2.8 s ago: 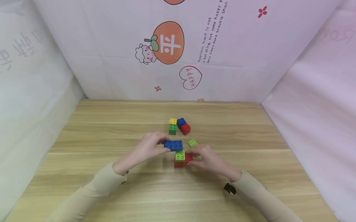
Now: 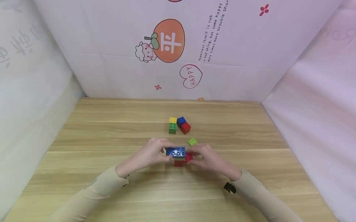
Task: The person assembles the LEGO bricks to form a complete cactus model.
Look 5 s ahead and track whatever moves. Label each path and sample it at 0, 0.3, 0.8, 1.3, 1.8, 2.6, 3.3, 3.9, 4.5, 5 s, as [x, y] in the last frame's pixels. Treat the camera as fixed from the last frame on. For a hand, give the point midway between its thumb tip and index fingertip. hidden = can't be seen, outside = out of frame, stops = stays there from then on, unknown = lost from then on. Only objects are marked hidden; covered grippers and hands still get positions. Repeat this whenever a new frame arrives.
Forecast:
left hand: [178, 153] [178, 153] [179, 154] [181, 153] [181, 153] [182, 153] [182, 153] [175, 139] [172, 129] [173, 128]

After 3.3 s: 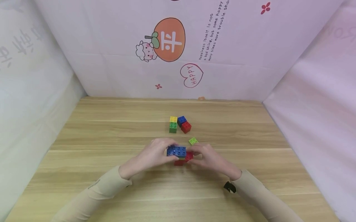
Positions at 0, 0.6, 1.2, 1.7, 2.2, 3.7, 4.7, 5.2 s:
green square brick: [173, 128] [173, 128] [173, 128] [173, 128] [173, 127] [171, 129] [168, 133] [166, 135]
left hand: [182, 152] [175, 138] [173, 128] [173, 127] [175, 126] [173, 128] [170, 133] [168, 135]

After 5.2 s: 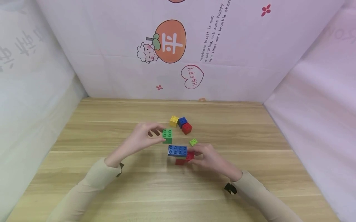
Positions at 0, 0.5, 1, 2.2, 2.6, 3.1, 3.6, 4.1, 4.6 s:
green square brick: [167, 136] [167, 140] [167, 142] [169, 144] stops
left hand: [169, 136] [169, 140] [169, 142] [171, 145] [170, 144] [171, 146] stops
right hand: [191, 157] [191, 156] [191, 155] [186, 150] stops

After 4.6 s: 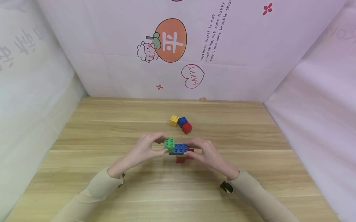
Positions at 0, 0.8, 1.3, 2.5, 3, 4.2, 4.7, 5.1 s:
left hand: [173, 146] [173, 145] [176, 147] [181, 152] [181, 153] [177, 150] stops
right hand: [186, 149] [187, 150] [187, 150] [199, 141] [200, 141] [197, 145] stops

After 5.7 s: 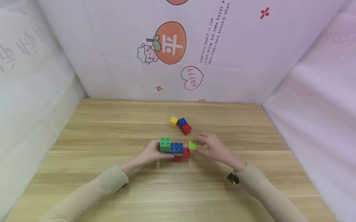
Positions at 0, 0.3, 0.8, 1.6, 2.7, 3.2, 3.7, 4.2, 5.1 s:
right hand: [197, 147] [196, 149] [194, 151] [194, 151] [193, 152] [193, 152] [193, 152] [193, 150] [192, 133]

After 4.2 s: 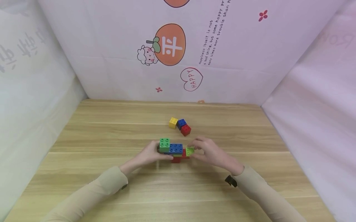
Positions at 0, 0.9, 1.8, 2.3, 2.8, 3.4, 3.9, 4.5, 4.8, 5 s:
right hand: [193, 151] [192, 134] [189, 129] [189, 130] [189, 130] [190, 130] [189, 132] [188, 135] stops

